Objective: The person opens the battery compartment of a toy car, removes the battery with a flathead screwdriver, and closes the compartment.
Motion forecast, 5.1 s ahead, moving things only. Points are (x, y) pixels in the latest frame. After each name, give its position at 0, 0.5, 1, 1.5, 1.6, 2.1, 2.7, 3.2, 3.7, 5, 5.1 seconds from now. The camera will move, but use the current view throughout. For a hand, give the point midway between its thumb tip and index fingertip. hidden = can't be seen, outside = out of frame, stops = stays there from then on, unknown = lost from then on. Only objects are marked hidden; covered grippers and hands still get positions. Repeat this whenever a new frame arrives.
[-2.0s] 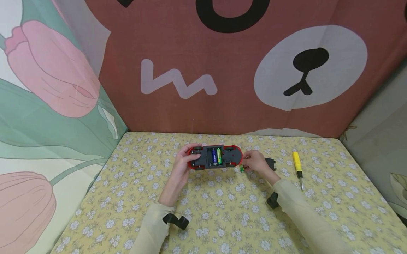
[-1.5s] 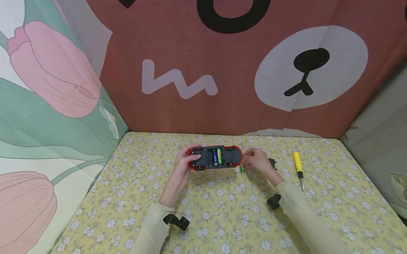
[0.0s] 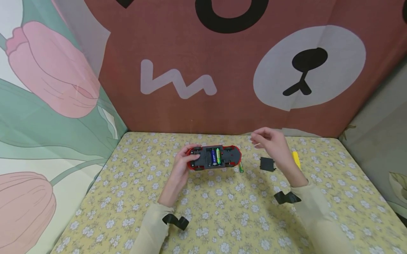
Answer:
right hand: (253, 135) (247, 137) (239, 140) (229, 146) (228, 147) (220, 154) (216, 160) (216, 163) stops

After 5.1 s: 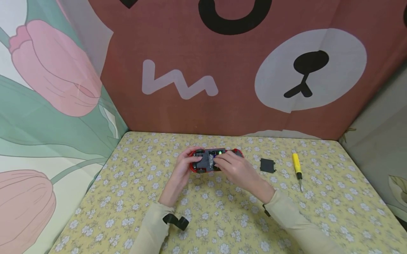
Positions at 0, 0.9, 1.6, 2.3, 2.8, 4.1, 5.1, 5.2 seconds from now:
blue battery: hidden (220, 161) (232, 153) (241, 149) (246, 146) (255, 144) (254, 150) (254, 151)
green battery: (221, 154) (222, 164) (221, 160) stops
right hand: (218, 165) (219, 155) (234, 144) (243, 140) (248, 137) (258, 135) (257, 142) (256, 143)

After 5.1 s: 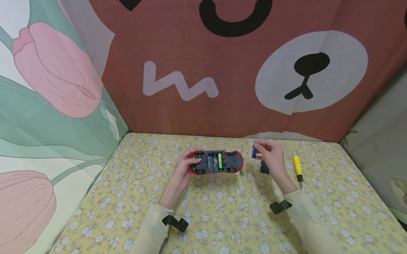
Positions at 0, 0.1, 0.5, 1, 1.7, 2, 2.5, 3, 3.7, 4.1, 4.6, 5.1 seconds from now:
blue battery: (254, 152) (254, 152) (251, 156) (250, 160) (248, 164) (248, 166) (246, 169) stops
right hand: (257, 143) (257, 144) (253, 149) (252, 152) (250, 156) (249, 159) (247, 163) (247, 162) (256, 149) (260, 143) (258, 140) (253, 140)

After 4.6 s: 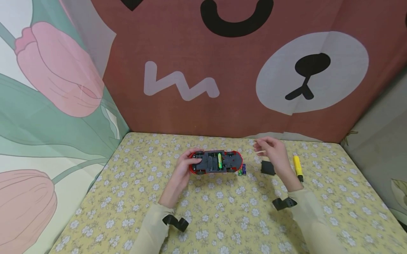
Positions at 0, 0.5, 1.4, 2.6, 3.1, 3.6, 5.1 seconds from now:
red toy car with black underside: (216, 162) (217, 163) (220, 154) (221, 148) (221, 148) (222, 149) (221, 151)
green battery: (220, 161) (222, 163) (225, 154) (229, 146) (230, 147) (230, 150) (230, 151)
left hand: (204, 155) (206, 156) (208, 147) (210, 140) stops
right hand: (258, 140) (254, 140) (240, 141) (234, 139) (234, 140) (235, 142) (234, 147)

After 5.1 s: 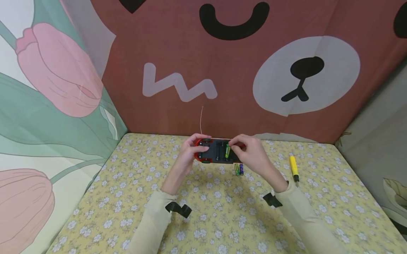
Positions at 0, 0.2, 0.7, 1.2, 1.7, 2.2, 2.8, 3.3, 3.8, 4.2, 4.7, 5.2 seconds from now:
green battery: (228, 151) (227, 151) (228, 149) (232, 146) (237, 143) (244, 141) (247, 141) (248, 142) (249, 144) (251, 145) (251, 148) (251, 150)
left hand: (210, 142) (210, 142) (208, 141) (206, 141) (205, 141) (205, 141) (203, 141) stops
right hand: (232, 146) (229, 149) (229, 145) (235, 140) (240, 136) (246, 134) (249, 133) (251, 135) (252, 137) (253, 138) (254, 140) (255, 143)

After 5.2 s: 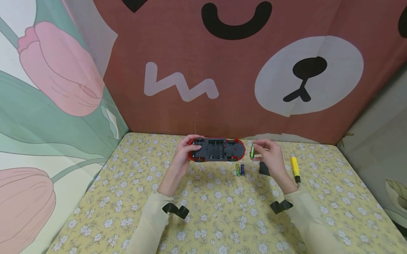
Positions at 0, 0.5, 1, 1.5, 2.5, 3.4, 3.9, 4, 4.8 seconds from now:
green battery: (252, 150) (254, 151) (253, 154) (252, 159) (249, 168) (247, 169) stops
right hand: (256, 144) (257, 143) (257, 147) (254, 152) (251, 161) (249, 164) stops

